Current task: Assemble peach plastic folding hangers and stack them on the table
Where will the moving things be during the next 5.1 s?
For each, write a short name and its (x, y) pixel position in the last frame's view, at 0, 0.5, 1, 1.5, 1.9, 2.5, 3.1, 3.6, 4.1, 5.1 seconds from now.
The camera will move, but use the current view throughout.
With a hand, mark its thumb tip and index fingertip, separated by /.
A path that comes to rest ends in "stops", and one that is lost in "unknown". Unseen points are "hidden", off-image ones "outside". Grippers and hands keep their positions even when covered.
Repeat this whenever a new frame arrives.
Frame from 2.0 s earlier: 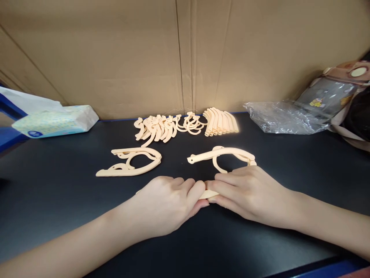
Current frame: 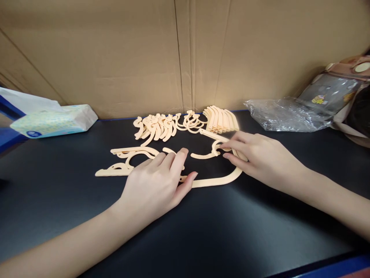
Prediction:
peach plastic folding hanger: (219, 166) (215, 166) (215, 167) (218, 170) (218, 170) (208, 169) (207, 169) (205, 178) (193, 177) (185, 175)
left hand: (191, 170)/(183, 154) (203, 189)/(191, 165) (201, 193)/(202, 173) (200, 190)/(207, 180) (198, 189)/(207, 180) (194, 176)/(200, 166) (191, 170)/(189, 162) (188, 166)/(192, 158) (188, 169)/(191, 160) (180, 161)/(185, 159)
right hand: (228, 153)/(221, 149) (226, 156)/(222, 148) (227, 152)/(221, 148) (225, 156)/(221, 151) (225, 159)/(220, 153) (222, 169)/(217, 167) (217, 177)/(214, 170) (213, 195)/(207, 175) (214, 192)/(199, 176) (227, 159)/(233, 163)

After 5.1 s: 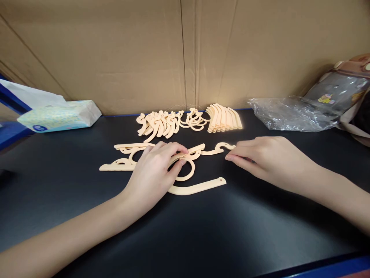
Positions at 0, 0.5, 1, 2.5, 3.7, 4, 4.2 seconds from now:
peach plastic folding hanger: (187, 171) (188, 171) (187, 171) (199, 170) (199, 166) stops
small curved peach hanger clip: (218, 150) (222, 154) (231, 163) (227, 157) (230, 162) stops
left hand: (183, 158)/(187, 156) (182, 158)/(186, 155) (180, 158)/(185, 156) (203, 183)/(200, 187) (201, 181)/(198, 188) (200, 181)/(199, 184) (202, 182)/(209, 175)
right hand: (230, 156)/(235, 161) (233, 159)/(232, 162) (241, 164)/(224, 170) (230, 157)/(231, 161) (226, 169)/(233, 179) (223, 177)/(235, 182) (221, 179)/(238, 180)

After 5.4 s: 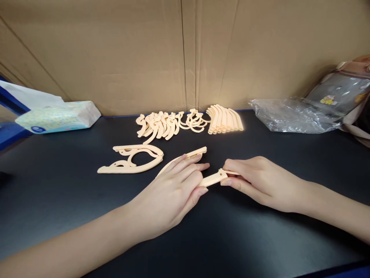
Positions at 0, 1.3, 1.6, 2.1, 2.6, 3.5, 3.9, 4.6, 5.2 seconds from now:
peach plastic folding hanger: (202, 173) (203, 175) (204, 175) (204, 175) (204, 175) (204, 175) (204, 178) (194, 178) (195, 178)
small curved peach hanger clip: (230, 172) (230, 177) (233, 177) (232, 177) (232, 177) (234, 177) (237, 180) (223, 170) (214, 175)
left hand: (204, 188)/(204, 186) (204, 190)/(204, 188) (204, 190)/(205, 188) (204, 191)/(206, 188) (204, 189)/(206, 188) (205, 190)/(206, 187) (205, 192)/(203, 190) (190, 169)/(201, 161) (191, 170)/(196, 155)
right hand: (223, 180)/(239, 185) (225, 179)/(237, 180) (226, 180)/(235, 179) (225, 181)/(232, 178) (225, 181)/(233, 178) (225, 183)/(236, 183) (227, 185)/(244, 189) (237, 180)/(227, 192) (230, 180)/(222, 188)

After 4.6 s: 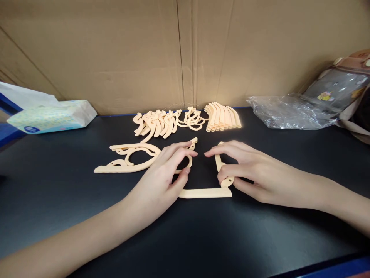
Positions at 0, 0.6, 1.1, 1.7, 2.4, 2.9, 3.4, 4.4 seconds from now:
peach plastic folding hanger: (193, 176) (193, 176) (193, 179) (194, 178) (196, 175) (199, 174) (200, 175) (210, 181)
small curved peach hanger clip: (221, 167) (212, 173) (209, 183) (207, 190) hidden hidden (210, 165) (197, 185)
left hand: (188, 167)/(199, 159) (189, 167)/(194, 153) (188, 168)/(195, 154) (189, 170)/(196, 155) (197, 175)/(200, 167) (194, 171)/(201, 168) (184, 166)/(199, 170) (210, 205)/(205, 156)
right hand: (235, 177)/(225, 189) (229, 177)/(220, 185) (222, 222)/(220, 196) (226, 199)/(217, 204) (225, 184)/(211, 190) (224, 178)/(211, 183) (224, 163)/(217, 162) (225, 196)/(199, 161)

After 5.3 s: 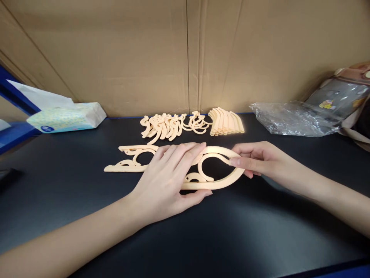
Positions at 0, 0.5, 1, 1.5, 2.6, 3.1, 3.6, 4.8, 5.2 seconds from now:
peach plastic folding hanger: (208, 168) (206, 179) (148, 145) (137, 155) (139, 157) (139, 158) (135, 156) stops
small curved peach hanger clip: (199, 178) (199, 188) hidden hidden hidden hidden hidden hidden hidden
left hand: (206, 186)/(206, 148) (209, 195)/(214, 157) (153, 155)/(158, 128) (136, 156)/(150, 139) (139, 170)/(153, 144) (141, 170)/(153, 143) (121, 167)/(123, 124) (114, 165)/(127, 131) (159, 172)/(175, 144)
right hand: (227, 162)/(237, 173) (225, 175)/(230, 181) (230, 161)/(224, 168) (224, 170)/(221, 176) (223, 175)/(220, 181) stops

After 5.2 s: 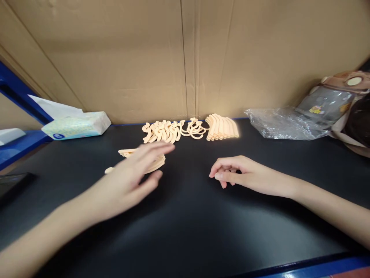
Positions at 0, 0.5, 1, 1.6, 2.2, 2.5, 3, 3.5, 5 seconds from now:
pair of curved peach hanger arms: hidden (233, 127) (233, 127) (237, 126) (237, 115) (212, 168) (208, 186) (209, 188) (215, 192)
left hand: (159, 174)/(173, 149) (201, 183)/(211, 168) (196, 178)/(211, 167) (194, 178)/(211, 168) (193, 176)/(207, 157) (197, 180)/(198, 150) (198, 191)/(193, 188) (196, 194)/(193, 190) (200, 181)/(192, 186)
right hand: (215, 176)/(213, 181) (233, 120)/(235, 120) (231, 121)/(233, 122) (233, 121)/(236, 119) (232, 115)/(236, 106) (218, 168)/(214, 162) (214, 186)/(213, 187) (208, 196)/(208, 185) (198, 141)/(199, 142)

